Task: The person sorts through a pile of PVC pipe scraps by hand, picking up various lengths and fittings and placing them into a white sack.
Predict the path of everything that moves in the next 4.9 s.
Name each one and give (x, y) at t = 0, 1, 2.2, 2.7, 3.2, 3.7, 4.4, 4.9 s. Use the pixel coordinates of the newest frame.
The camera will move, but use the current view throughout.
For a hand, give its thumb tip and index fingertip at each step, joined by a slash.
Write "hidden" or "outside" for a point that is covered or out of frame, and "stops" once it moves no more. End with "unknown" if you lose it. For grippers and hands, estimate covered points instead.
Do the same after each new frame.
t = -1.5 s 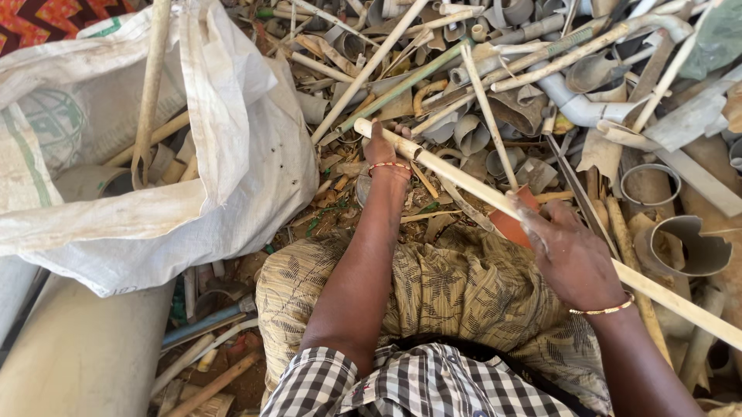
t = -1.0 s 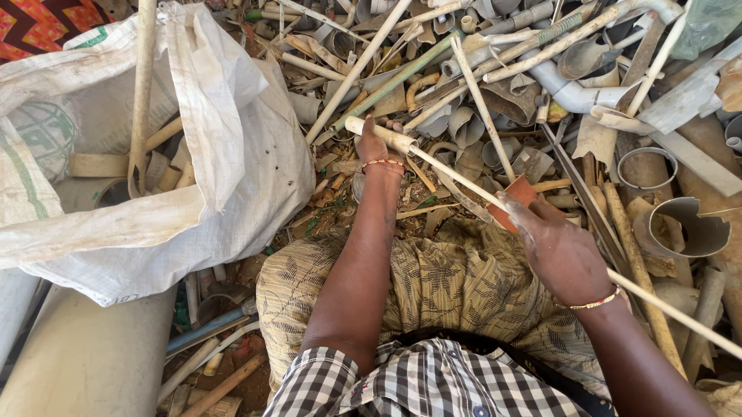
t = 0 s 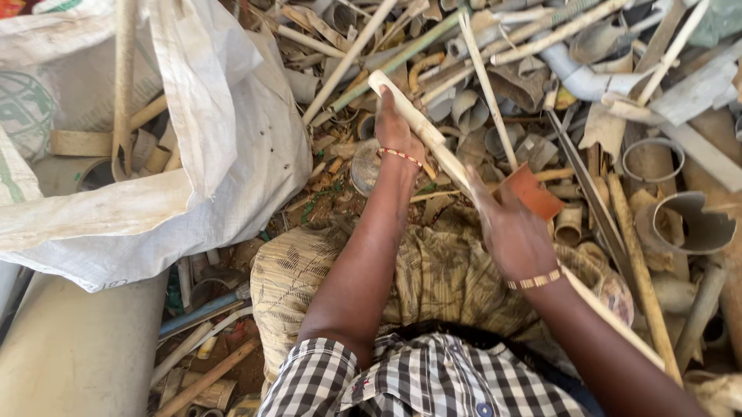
short cream pipe with coupling: (406, 109) (415, 114) (387, 95) (374, 105) (374, 116) (389, 90) (384, 86) (371, 87)
long flat cream plastic strip: (536, 241) (487, 197) (502, 147) (477, 153) (473, 150) (474, 149) (479, 141) (478, 143)
left hand: (386, 92)/(401, 93) (386, 66)/(399, 72) (362, 70)/(365, 70) (358, 86)/(356, 83) (360, 80)/(368, 82) (387, 67)/(371, 64) (387, 72)/(387, 75) (384, 77)/(383, 81)
right hand: (489, 203)/(464, 160) (470, 187)/(467, 168) (456, 145)/(445, 128) (428, 144)/(431, 147) (427, 139)/(434, 137) (441, 132)/(438, 133) (445, 135)/(447, 136) (441, 136)/(438, 141)

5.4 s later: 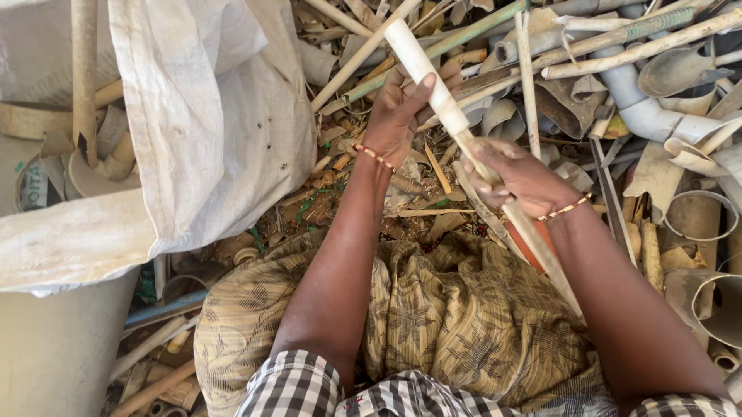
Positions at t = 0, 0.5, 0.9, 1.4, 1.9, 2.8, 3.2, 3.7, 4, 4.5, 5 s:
short cream pipe with coupling: (427, 76) (435, 99) (399, 85) (439, 71) (421, 91) (434, 91) (432, 86) (417, 78) (416, 84) (361, 65) (441, 104)
long flat cream plastic strip: (496, 185) (504, 169) (497, 177) (530, 160) (502, 178) (501, 194) (497, 176) (514, 171) (518, 179) (607, 174) (570, 167)
left hand: (436, 84)/(433, 69) (440, 88)/(426, 83) (430, 85)/(424, 87) (434, 86)/(434, 73) (442, 91)/(435, 87) (449, 91)/(438, 81) (446, 84)/(452, 76) (443, 81)/(437, 80) (446, 83)/(444, 85) (388, 63)/(384, 57) (443, 115)/(442, 91)
right hand: (474, 148)/(470, 171) (480, 153)/(478, 145) (479, 161)/(467, 159) (495, 144)/(500, 141) (472, 167)/(468, 160) (469, 155)/(463, 164) (477, 160)/(472, 166) (487, 167)/(481, 160) (482, 164)/(481, 162) (567, 162)/(570, 153) (547, 149)/(546, 140)

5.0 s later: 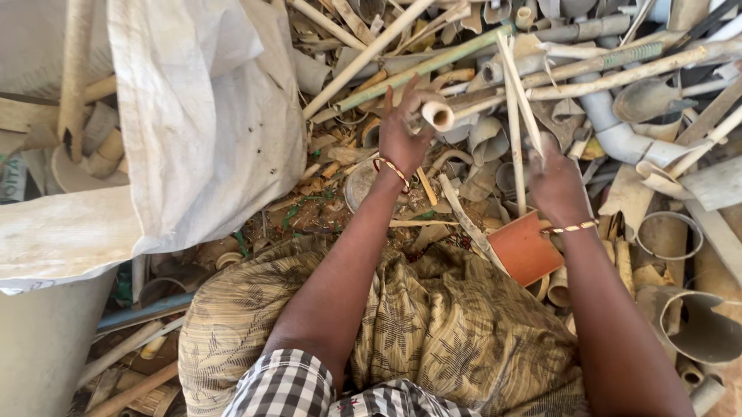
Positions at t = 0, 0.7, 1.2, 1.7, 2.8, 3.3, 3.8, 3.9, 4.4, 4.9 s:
short cream pipe with coupling: (434, 114) (400, 91) (390, 102) (391, 94) (394, 115) (436, 134) (403, 111) (436, 132) (378, 121) (377, 111)
long flat cream plastic strip: (554, 180) (564, 197) (573, 200) (545, 204) (566, 236) (530, 217) (509, 204) (504, 209) (552, 240) (574, 193)
left hand: (435, 125)/(435, 101) (416, 94)/(397, 77) (381, 89)/(388, 90) (391, 91)/(387, 100) (392, 102)/(402, 104) (413, 104)/(421, 102) (375, 102)/(394, 97) (383, 97)/(399, 92) (376, 92)/(361, 106) (354, 85)/(357, 85)
right hand: (533, 162)/(533, 153) (527, 162)/(534, 147) (534, 195)/(531, 164) (524, 207)/(509, 172) (498, 199)/(482, 174) (492, 196)/(486, 172) (481, 196)/(476, 173) (484, 197)/(475, 159) (470, 198)/(465, 178) (549, 197)/(541, 183)

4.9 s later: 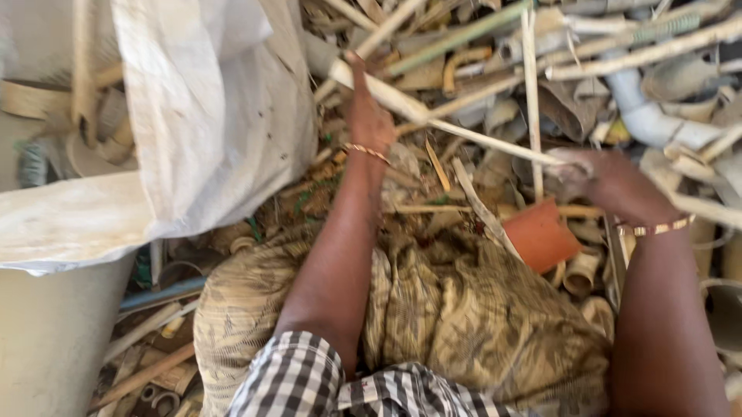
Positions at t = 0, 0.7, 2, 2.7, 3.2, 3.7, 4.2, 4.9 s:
short cream pipe with coupling: (379, 91) (421, 84) (377, 102) (380, 84) (411, 73) (408, 75) (410, 67) (471, 87)
long flat cream plastic strip: (586, 171) (547, 176) (559, 197) (529, 205) (533, 179) (552, 189) (540, 177) (532, 199)
left hand: (355, 64)/(358, 64) (449, 87)/(419, 52) (353, 69)/(358, 71) (356, 74)/(374, 71) (412, 55)/(404, 60) (405, 56)/(400, 58) (403, 51)/(403, 59) (447, 68)/(462, 70)
right hand: (559, 177)/(550, 162) (511, 166)/(507, 154) (525, 194)/(516, 167) (475, 173)/(469, 173) (505, 159)/(494, 145) (494, 153)/(489, 147) (499, 158)/(504, 165) (503, 152)/(506, 172)

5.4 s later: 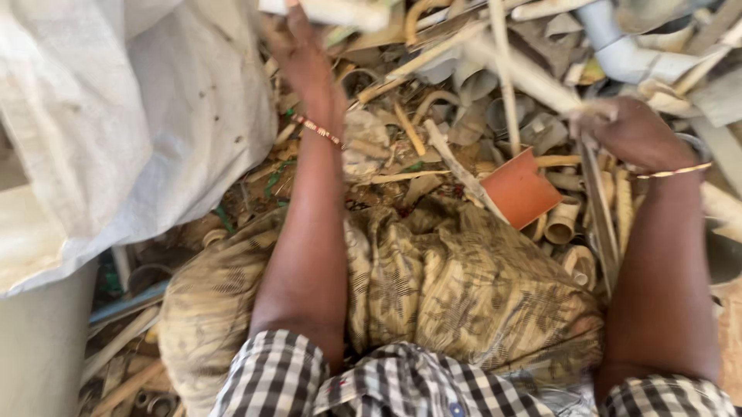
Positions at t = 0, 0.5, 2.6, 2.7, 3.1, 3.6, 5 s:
short cream pipe with coupling: (327, 9) (419, 15) hidden hidden outside stops
long flat cream plastic strip: (603, 125) (562, 149) (473, 196) stops
wide pale blue-grey PVC ring: hidden hidden (559, 165) (556, 158) (457, 146) (431, 105) (302, 79)
left hand: (311, 22)/(306, 19) (416, 33)/outside unknown
right hand: (583, 112)/(578, 124) (504, 126)/(497, 116) (572, 177)/(572, 168) (576, 172)/(578, 164) (498, 127)/(481, 113) (481, 102)/(460, 100) (476, 133)/(475, 128)

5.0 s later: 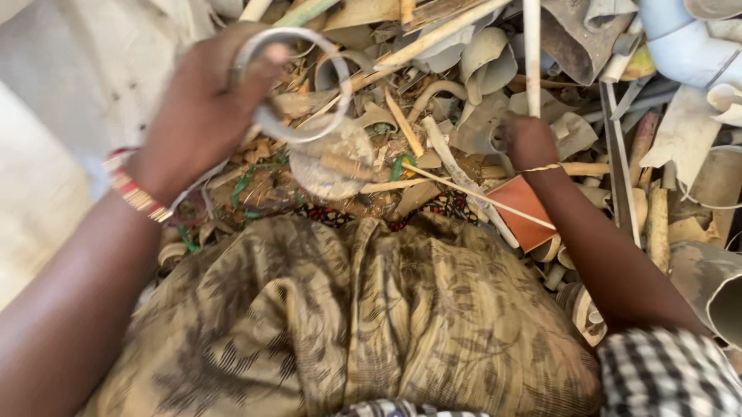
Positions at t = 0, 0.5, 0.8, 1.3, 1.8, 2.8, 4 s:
long flat cream plastic strip: (485, 199) (485, 199) (485, 199) (485, 199) (485, 199) (518, 201) (455, 212)
wide pale blue-grey PVC ring: (292, 85) (351, 93) (334, 106) (256, 90) (289, 120) (312, 127) (390, 135)
short grey PVC pipe piece: hidden (457, 140) (401, 118) (320, 94) (331, 126) (353, 134) hidden
small wooden-handled knife: (345, 168) (345, 168) (345, 168) (349, 181) (440, 123) hidden hidden
left hand: (281, 58)/(282, 49) (335, 85)/(343, 80) (332, 108)/(354, 93) (273, 87)/(282, 60) (306, 127)/(305, 83) (287, 100)/(316, 102) (366, 129)/(378, 129)
right hand: (508, 131)/(508, 125) (484, 126)/(479, 122) (429, 99)/(428, 100) (353, 193)/(350, 164) (458, 149)/(453, 134) (484, 170)/(484, 164) (423, 188)/(441, 132)

